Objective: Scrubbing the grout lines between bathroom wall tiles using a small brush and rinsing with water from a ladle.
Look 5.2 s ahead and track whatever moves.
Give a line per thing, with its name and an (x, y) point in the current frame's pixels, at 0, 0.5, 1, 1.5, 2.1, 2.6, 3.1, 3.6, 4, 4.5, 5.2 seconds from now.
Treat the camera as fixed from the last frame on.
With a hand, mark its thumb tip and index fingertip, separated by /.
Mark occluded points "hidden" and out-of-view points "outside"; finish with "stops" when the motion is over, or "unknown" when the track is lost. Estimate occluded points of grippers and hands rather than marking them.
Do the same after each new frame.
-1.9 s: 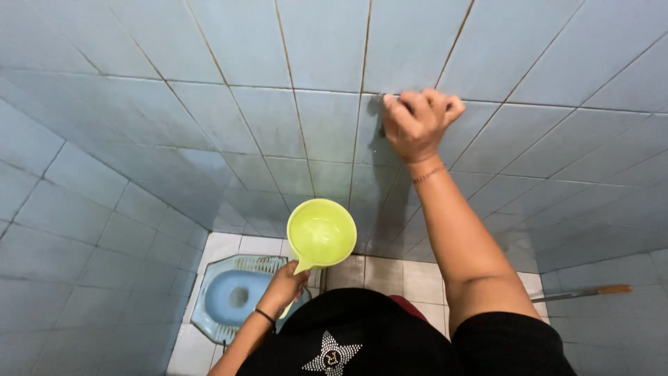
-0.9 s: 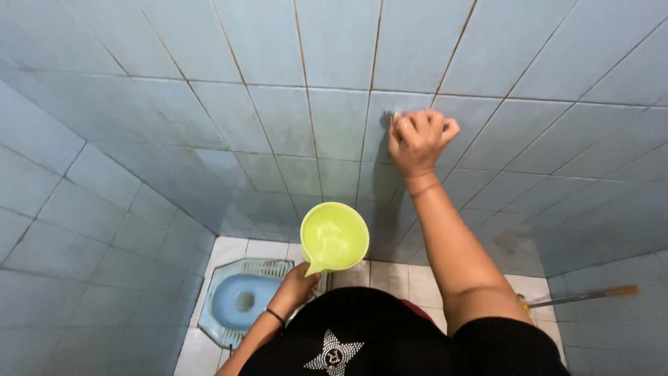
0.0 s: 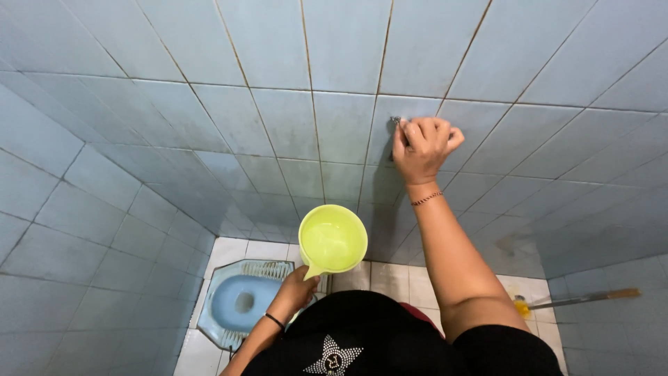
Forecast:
lime green plastic water ladle: (333, 239) (332, 239) (332, 242) (334, 242) (333, 241) (330, 239) (330, 241) (328, 241) (326, 247) (326, 246) (366, 252)
small dark gray scrubber: (400, 125) (402, 115) (404, 112) (400, 119) (398, 119) (397, 124) (380, 112) (382, 116) (383, 104) (452, 102) (653, 157)
left hand: (317, 276)/(319, 274) (316, 277)/(320, 274) (317, 278)/(318, 280) (318, 278)/(319, 280) (317, 276)/(319, 277) (315, 278)/(315, 280) (315, 279)/(316, 280) (313, 279)/(314, 280) (312, 282)/(314, 284) (313, 283)/(312, 285) (358, 282)/(356, 287)
right hand: (407, 116)/(408, 134) (412, 111)/(410, 128) (415, 111)/(412, 127) (410, 116)/(408, 133) (407, 115)/(405, 134) (409, 114)/(409, 129) (398, 105)/(396, 121) (395, 110)/(389, 123) (398, 101)/(394, 113) (475, 101)/(472, 97) outside

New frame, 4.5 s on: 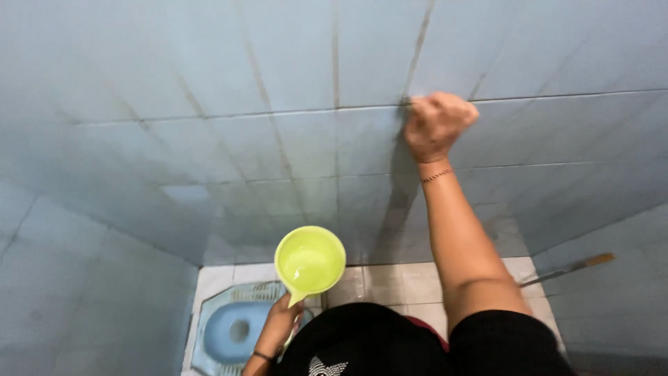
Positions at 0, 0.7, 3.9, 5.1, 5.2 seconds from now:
lime green plastic water ladle: (310, 261) (352, 259) outside hidden hidden
small dark gray scrubber: (407, 104) (601, 128) (519, 301) (596, 126) (592, 127)
left hand: (303, 301)/(302, 304) (348, 291)/(347, 297) unknown
right hand: (429, 101)/(425, 97) (636, 114)/outside (516, 287)/(515, 291) (591, 119)/(591, 119) (588, 118)/(586, 120)

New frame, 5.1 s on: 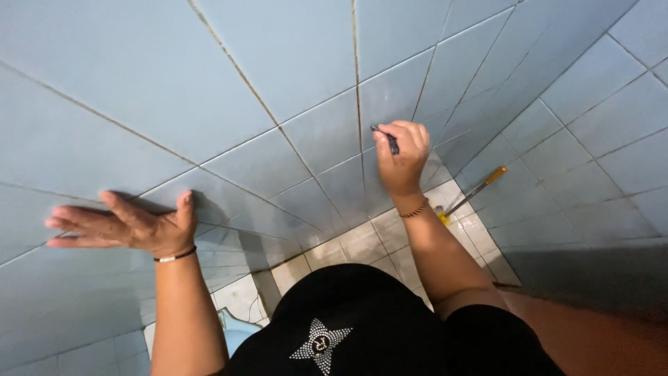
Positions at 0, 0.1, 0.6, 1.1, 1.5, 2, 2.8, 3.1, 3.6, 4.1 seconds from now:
small dark gray scrubber: (389, 141) (386, 141) (390, 121) (393, 130) (395, 133) (396, 129) (402, 119) (400, 120) (393, 138) (417, 117)
right hand: (380, 132)/(381, 131) (376, 131)/(378, 132) (380, 109)/(383, 112) (382, 117)/(386, 120) (384, 121)/(387, 124) (388, 113)/(392, 117) (392, 110)/(395, 114) (392, 108)/(395, 111) (385, 126)/(389, 128) (413, 102)/(409, 109)

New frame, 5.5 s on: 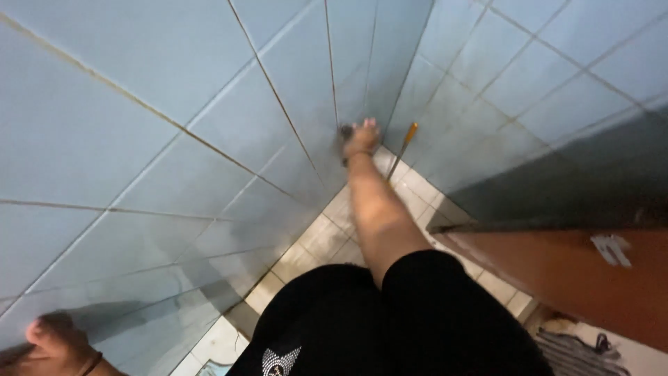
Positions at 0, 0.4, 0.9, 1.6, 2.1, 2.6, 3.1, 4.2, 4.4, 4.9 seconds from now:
small dark gray scrubber: (347, 134) (435, 291) (382, 239) (262, 234) (271, 248) (282, 331) outside outside outside outside
left hand: (30, 327)/(34, 345) (45, 329)/outside outside outside outside outside outside outside outside outside
right hand: (374, 125)/(375, 115) (422, 263)/(419, 278) (379, 237)/(378, 222) (265, 213)/(252, 222) (267, 246)/(254, 256) (277, 331)/(265, 338) outside outside outside outside

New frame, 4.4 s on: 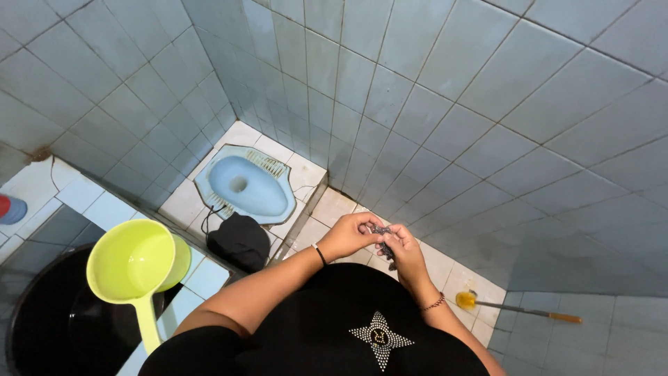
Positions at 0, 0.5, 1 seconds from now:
small dark gray scrubber: (383, 240) (371, 194) (302, 140)
left hand: (382, 240)/(383, 227) (376, 190)/(373, 187) (309, 137)/(300, 130)
right hand: (387, 236)/(386, 233) (441, 205)/(435, 200) (475, 122)/(469, 119)

